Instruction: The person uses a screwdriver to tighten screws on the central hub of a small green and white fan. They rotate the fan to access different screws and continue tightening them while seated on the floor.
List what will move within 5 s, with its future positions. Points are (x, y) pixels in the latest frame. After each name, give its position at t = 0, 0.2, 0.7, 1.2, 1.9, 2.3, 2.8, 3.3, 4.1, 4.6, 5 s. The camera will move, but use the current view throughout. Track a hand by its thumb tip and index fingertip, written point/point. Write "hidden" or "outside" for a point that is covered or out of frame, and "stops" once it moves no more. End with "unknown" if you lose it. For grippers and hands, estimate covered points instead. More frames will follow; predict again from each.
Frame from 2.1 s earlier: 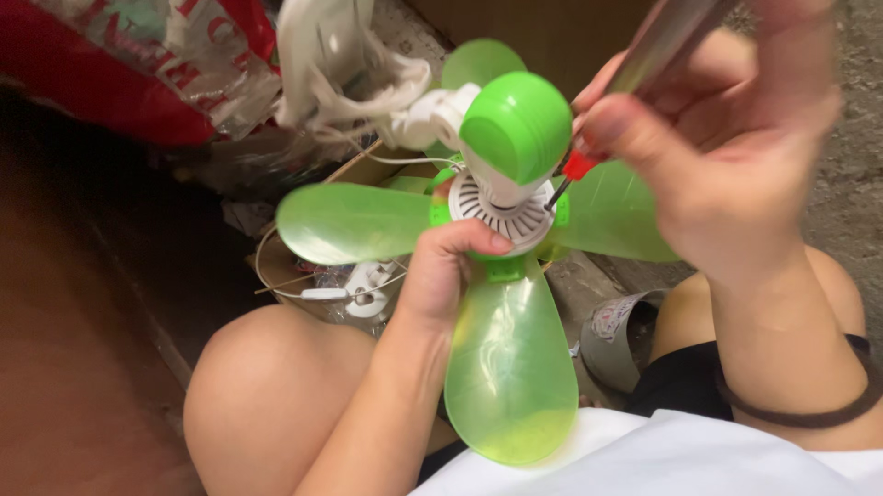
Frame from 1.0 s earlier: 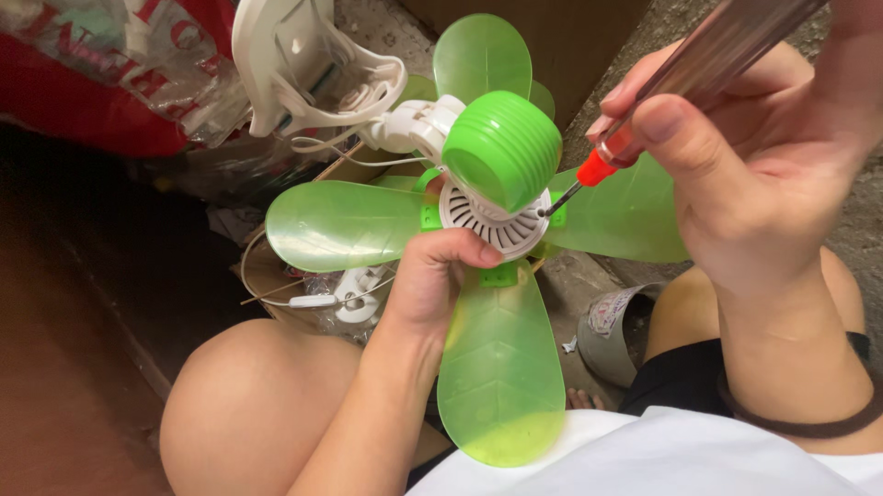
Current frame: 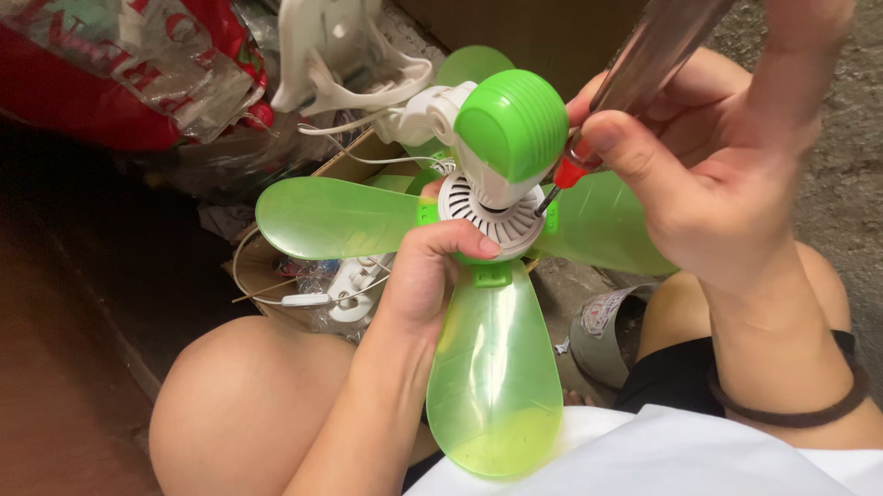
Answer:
clear screwdriver with red collar: (624, 94) (599, 104) (598, 113) (599, 108) (617, 125) (609, 128) (616, 133) (623, 119) (601, 110) (609, 121) (619, 119)
left hand: (487, 248)/(476, 179) (482, 244)/(465, 189) (482, 239)/(458, 188) (483, 237)/(468, 188) (496, 249)/(472, 192) (492, 251)/(474, 195) (494, 246)/(465, 187) (493, 248)/(476, 194) (489, 240)/(478, 193) stops
right hand: (606, 123)/outside (617, 113)/outside (619, 96)/(675, 42) (646, 70)/(680, 4) (649, 85)/(720, 38) (668, 60)/(712, 37) (643, 48)/(692, 39) (687, 31)/outside (674, 70)/(688, 2) (648, 49)/(699, 27) (628, 62)/(734, 18)

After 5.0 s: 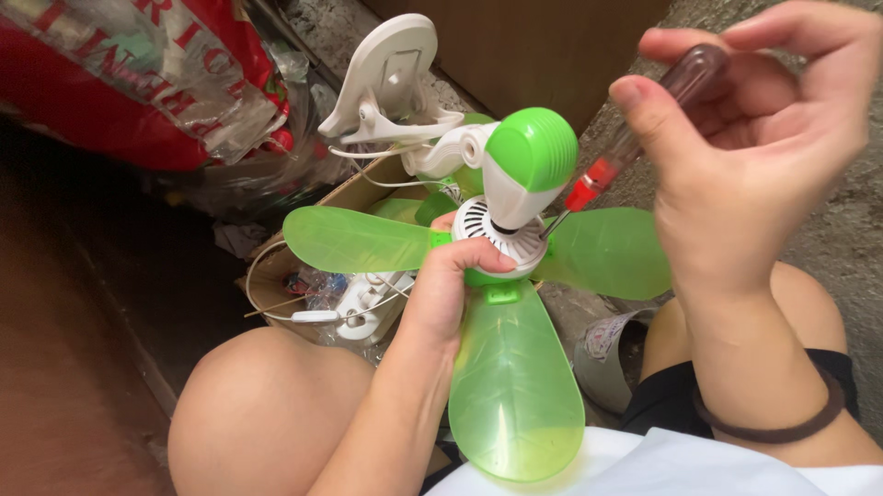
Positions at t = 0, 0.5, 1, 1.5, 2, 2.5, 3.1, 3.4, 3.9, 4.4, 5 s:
green and white clip fan: (499, 238) (493, 239) (493, 237) (486, 238) stops
clear screwdriver with red collar: (621, 147) (611, 149) (603, 133) (601, 152) (604, 152) (588, 144) (606, 149) (596, 146) (602, 147) (601, 151) (613, 150)
left hand: (502, 256)/(488, 206) (496, 255)/(482, 208) (495, 255)/(476, 213) (496, 259)/(464, 217) (494, 254)/(458, 214) (491, 253)/(458, 215) (495, 255)/(461, 212) stops
right hand: (630, 97)/(726, 61) (649, 92)/(699, 58) (657, 83)/(665, 48) (633, 91)/(682, 73) (640, 80)/(664, 77) (656, 89)/(655, 52) (654, 76)/(687, 65) (648, 84)/(665, 54) (640, 64)/(674, 42) (633, 82)/(668, 65) (664, 66)/(697, 50)

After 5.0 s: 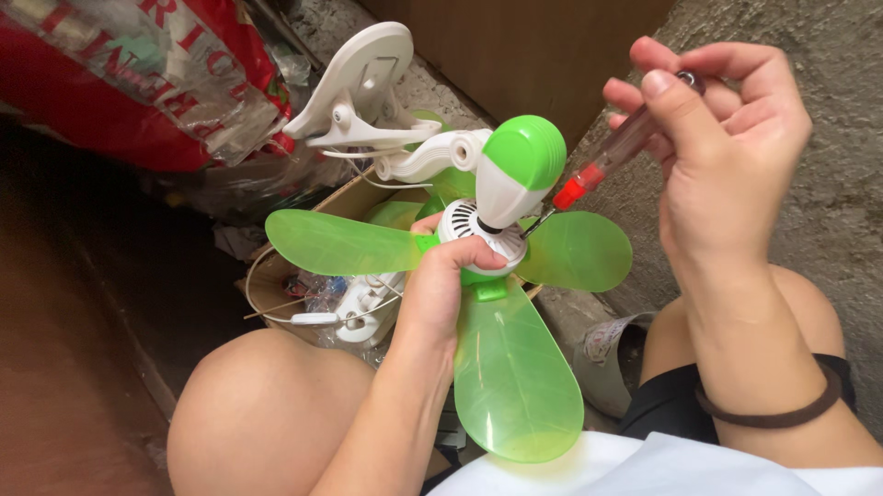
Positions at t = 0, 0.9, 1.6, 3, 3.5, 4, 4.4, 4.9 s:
green and white clip fan: (481, 238) (484, 239) (482, 239) (482, 239) (485, 236) (483, 237) (471, 227) (424, 199)
clear screwdriver with red collar: (610, 156) (597, 156) (588, 149) (609, 162) (616, 155) (627, 149) (661, 127) (647, 123)
left hand: (493, 257)/(460, 213) (503, 259)/(462, 213) (499, 254)/(462, 212) (500, 259)/(462, 213) (500, 253)/(469, 209) (498, 256)/(466, 209) (474, 233)/(486, 220) (382, 191)/(432, 174)
right hand: (660, 73)/(693, 57) (590, 138)/(629, 57) (618, 134)/(627, 56) (618, 136)/(631, 98) (622, 125)/(648, 80) (636, 113)/(668, 72) (697, 77)/(733, 44) (709, 76)/(735, 48)

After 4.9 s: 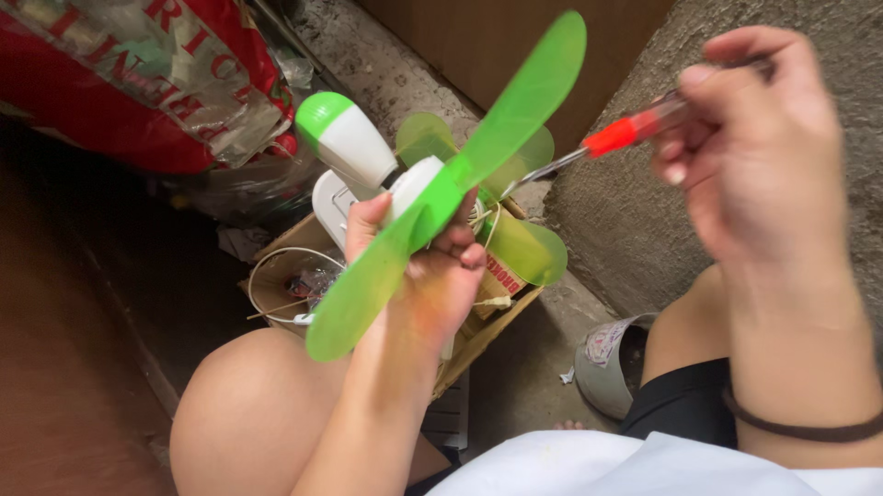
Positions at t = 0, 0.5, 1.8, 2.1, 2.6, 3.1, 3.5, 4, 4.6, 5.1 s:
green and white clip fan: (425, 200) (408, 187) (482, 208) (477, 214) (495, 215) (490, 216) (497, 222) (478, 240) (482, 255) (478, 245)
clear screwdriver with red collar: (643, 124) (542, 177) (647, 139) (637, 147) (631, 185) (579, 206) (577, 209) (545, 194) (559, 213) (545, 200)
left hand: (383, 192)/(433, 175) (363, 187)/(417, 166) (512, 237)/(456, 170) (511, 249)/(450, 183) (532, 253)/(522, 214) (525, 253)/(458, 178) (529, 262)/(466, 183) (507, 276)/(448, 212) (506, 288)/(461, 229) (503, 276)/(457, 218)
right hand: (703, 77)/(729, 49) (566, 141)/(599, 109) (692, 88)/(750, 44) (682, 111)/(746, 68) (676, 130)/(746, 90) (601, 174)/(674, 145) (593, 169)/(641, 143) (537, 159)/(565, 148) (570, 177)/(578, 185) (571, 165)/(580, 146)

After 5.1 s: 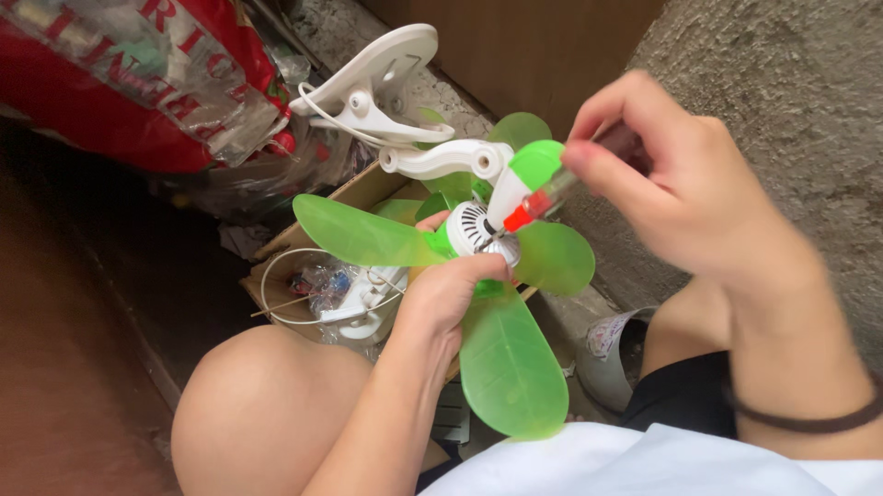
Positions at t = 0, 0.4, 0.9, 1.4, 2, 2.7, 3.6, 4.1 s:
green and white clip fan: (480, 240) (481, 241) (483, 243) (482, 240) (503, 248) (487, 238) stops
clear screwdriver with red collar: (549, 194) (558, 197) (556, 194) (556, 194) (583, 183) (561, 176) (553, 168) (560, 166)
left hand: (505, 271)/(459, 213) (507, 274)/(457, 214) (509, 270)/(457, 216) (509, 272)/(460, 215) (513, 228)/(493, 220) (478, 200)/(465, 208) (478, 203)/(464, 214) (479, 193)/(466, 207)
right hand: (576, 158)/(585, 139) (580, 146)/(601, 160) (576, 170)/(578, 136) (588, 156)/(596, 147) (627, 164)/(619, 150) (583, 121)/(598, 118) (567, 98)/(583, 51) (579, 110)/(627, 36)

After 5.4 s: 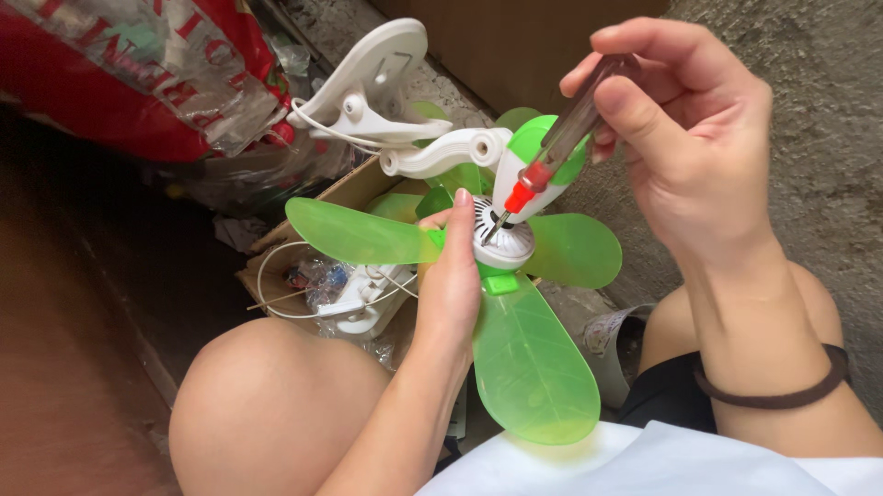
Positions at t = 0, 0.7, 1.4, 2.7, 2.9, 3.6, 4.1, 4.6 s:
left hand: (459, 191)/(473, 210) (457, 194)/(465, 212) (463, 189)/(462, 203) (457, 194)/(468, 210) (456, 195)/(463, 207) (454, 192)/(459, 201) (460, 190)/(461, 200) (460, 192)/(454, 202)
right hand: (605, 85)/(605, 45) (600, 90)/(613, 47) (613, 84)/(646, 52) (634, 86)/(630, 4) (615, 68)/(634, 38) (630, 69)/(628, 42) (625, 75)/(654, 49) (593, 85)/(630, 51)

